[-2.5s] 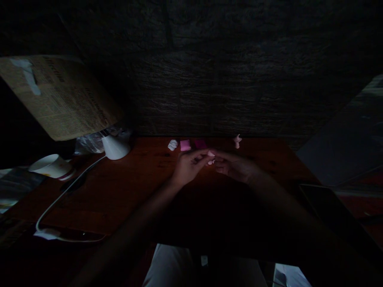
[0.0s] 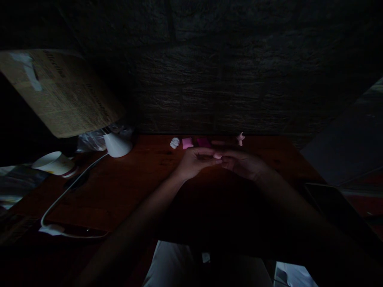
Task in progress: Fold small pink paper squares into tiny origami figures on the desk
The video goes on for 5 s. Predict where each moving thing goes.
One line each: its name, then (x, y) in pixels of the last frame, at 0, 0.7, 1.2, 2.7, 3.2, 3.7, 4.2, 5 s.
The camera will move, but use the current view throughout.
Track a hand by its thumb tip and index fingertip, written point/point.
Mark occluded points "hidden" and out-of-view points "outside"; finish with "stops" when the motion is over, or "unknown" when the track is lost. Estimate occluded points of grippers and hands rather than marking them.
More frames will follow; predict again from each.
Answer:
small pink origami paper: (218, 156) (217, 160) (216, 155) (216, 153) (216, 156) (217, 154) (214, 147) (216, 148)
left hand: (222, 163)/(220, 157) (223, 162)/(217, 158) (221, 159)/(216, 155) (222, 159)/(220, 156) (221, 159)/(219, 157) (221, 158)/(219, 153) (217, 152)/(219, 149) (218, 151)/(215, 149)
right hand: (215, 156)/(211, 141) (212, 156)/(211, 147) (213, 153)/(212, 146) (213, 153)/(211, 148) (213, 152)/(210, 147) (213, 150)/(211, 148) (216, 145)/(215, 151) (219, 142)/(217, 148)

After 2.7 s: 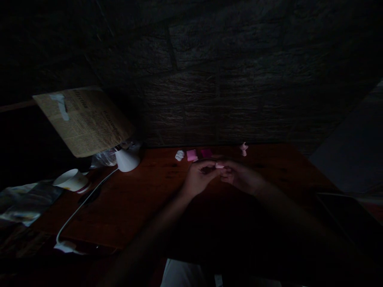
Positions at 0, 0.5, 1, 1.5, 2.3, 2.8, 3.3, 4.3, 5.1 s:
left hand: (226, 171)/(223, 169) (224, 171)/(223, 169) (224, 170)/(222, 165) (220, 164)/(222, 162) (221, 163)/(218, 162) (217, 160)/(218, 159) (219, 163)/(221, 162) (220, 163)/(221, 160) (222, 166)/(219, 161)
right hand: (216, 166)/(214, 161) (216, 165)/(214, 160) (216, 163)/(214, 161) (218, 158)/(218, 164) (221, 156)/(220, 161) (220, 159)/(216, 153) (216, 164)/(212, 158) (220, 154)/(217, 162) (219, 158)/(215, 160)

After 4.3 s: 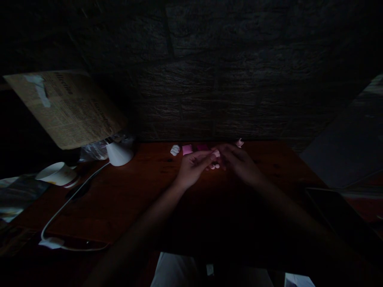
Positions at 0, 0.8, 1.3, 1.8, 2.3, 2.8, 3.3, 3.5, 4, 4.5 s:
left hand: (216, 157)/(217, 154) (217, 160)/(215, 155) (219, 162)/(217, 159) (217, 160)/(217, 157) (216, 160)/(216, 156) (216, 156)/(217, 155) (213, 154)/(217, 157) (214, 155)/(217, 155) (214, 158)/(215, 158) (217, 160)/(218, 162)
right hand: (217, 147)/(213, 156) (215, 152)/(211, 154) (215, 155)/(212, 154) (216, 154)/(212, 154) (214, 156)/(211, 155) (214, 157)/(212, 154) (212, 159)/(210, 155) (214, 157)/(210, 152) (212, 158)/(208, 153) (218, 157)/(213, 156)

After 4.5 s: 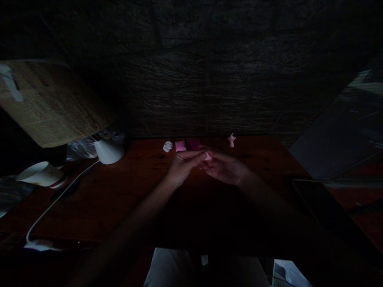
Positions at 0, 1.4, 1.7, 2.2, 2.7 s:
small pink origami paper: (208, 156) (202, 149) stops
left hand: (207, 155)/(208, 158) (206, 153)/(205, 145) (204, 150)/(204, 142) (202, 147)/(204, 144) (201, 146)/(204, 149)
right hand: (208, 153)/(203, 152) (204, 149)/(199, 149) (205, 148)/(200, 148) (206, 148)/(203, 143) (205, 149)/(203, 144)

